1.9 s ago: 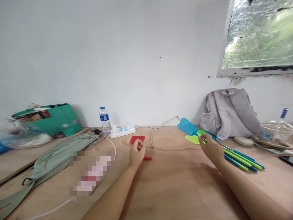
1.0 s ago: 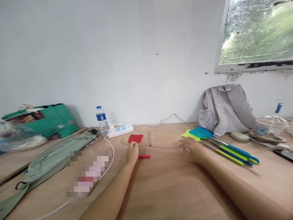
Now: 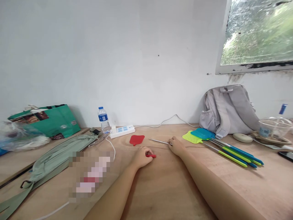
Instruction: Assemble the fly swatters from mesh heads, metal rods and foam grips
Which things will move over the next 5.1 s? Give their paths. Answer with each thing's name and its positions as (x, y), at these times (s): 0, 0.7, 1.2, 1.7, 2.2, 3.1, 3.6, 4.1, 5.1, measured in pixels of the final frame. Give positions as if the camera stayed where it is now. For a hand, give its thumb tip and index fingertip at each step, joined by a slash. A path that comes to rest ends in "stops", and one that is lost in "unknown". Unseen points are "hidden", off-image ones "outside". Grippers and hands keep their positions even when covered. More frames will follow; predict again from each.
metal rod: (161, 142) (174, 130) (180, 154) (188, 160) (186, 159) (187, 160) (188, 160) (190, 165) (189, 155)
red foam grip: (151, 155) (151, 146) (153, 149) (154, 148) (157, 151) (158, 153) (171, 161) (174, 164) (173, 155)
left hand: (150, 158)/(153, 157) (152, 146)/(149, 140) (154, 147)/(151, 140) (155, 151)/(158, 147) (154, 155)/(161, 151) (155, 156)/(163, 152) (171, 165)/(173, 162) (173, 168)/(172, 168) (146, 148)/(149, 145)
right hand: (168, 144)/(167, 143) (169, 139)/(169, 139) (175, 153)/(172, 155) (185, 148)/(178, 158) (179, 154)/(178, 155) (179, 155)/(177, 156) (179, 151)/(173, 158) (178, 155)/(174, 172) (181, 147)/(175, 153)

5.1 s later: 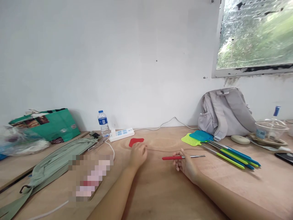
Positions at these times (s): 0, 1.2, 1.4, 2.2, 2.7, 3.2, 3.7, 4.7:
red mesh swatter head: (136, 142) (149, 148) (148, 149) (148, 153) (148, 153) (147, 151) (147, 153) (149, 150)
metal rod: (188, 157) (183, 169) (178, 171) (165, 158) (165, 157) (165, 157) (165, 157) (166, 152)
red foam grip: (172, 158) (175, 154) (178, 159) (179, 159) (179, 158) (178, 158) (178, 157) (180, 155)
left hand: (145, 151)/(148, 148) (145, 156)/(148, 149) (146, 156)/(149, 149) (153, 157)/(149, 155) (153, 158)/(149, 156) (143, 151)/(139, 146) (143, 150)/(140, 145) (144, 158)/(147, 148)
right hand: (180, 149)/(174, 156) (177, 160)/(174, 160) (181, 161)/(175, 161) (179, 161)/(174, 160) (178, 160)/(174, 159) unknown

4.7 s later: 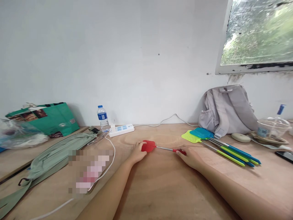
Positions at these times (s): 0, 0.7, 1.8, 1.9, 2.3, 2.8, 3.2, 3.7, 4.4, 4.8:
red mesh swatter head: (148, 146) (147, 145) (145, 146) (145, 145) (150, 146) (154, 150) (155, 150) (155, 151) (155, 152) (152, 149)
metal rod: (166, 149) (165, 152) (166, 153) (167, 151) (173, 148) (177, 151) (177, 153) (177, 153) (177, 154) (174, 151)
red foam grip: (179, 152) (179, 153) (181, 153) (182, 152) (188, 148) (192, 150) (191, 153) (190, 153) (189, 154) (187, 152)
left hand: (144, 153)/(146, 144) (139, 150)/(147, 147) (141, 146)/(141, 142) (143, 145)/(141, 143) (149, 144)/(149, 142) (158, 155)/(157, 155) (159, 154)/(158, 157) (158, 155)/(157, 157) (158, 156)/(156, 160) (156, 154)/(154, 156)
right hand: (178, 152)/(175, 151) (180, 156)/(176, 153) (180, 157)/(178, 155) (181, 155)/(180, 153) (187, 152)/(187, 150) (189, 154)/(191, 153) (186, 156)/(187, 156) (183, 156)/(192, 161) (183, 157)/(193, 163) (181, 154)/(185, 158)

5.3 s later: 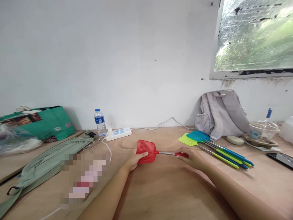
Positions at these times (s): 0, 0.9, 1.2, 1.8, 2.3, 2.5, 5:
red mesh swatter head: (146, 152) (146, 152) (160, 136) (197, 134) stops
metal rod: (168, 153) (167, 156) (180, 143) (213, 142) stops
red foam grip: (182, 155) (181, 159) (192, 147) (212, 149) (227, 150) stops
left hand: (149, 153)/(148, 149) (146, 152)/(145, 149) (142, 148)/(142, 145) (145, 158)/(147, 160) (145, 166)/(146, 166) (146, 165)/(146, 167) unknown
right hand: (178, 157)/(176, 156) (178, 163)/(177, 163) (190, 148)/(184, 143) (216, 146)/(215, 142) (171, 166)/(174, 171) (171, 166)/(176, 171) unknown

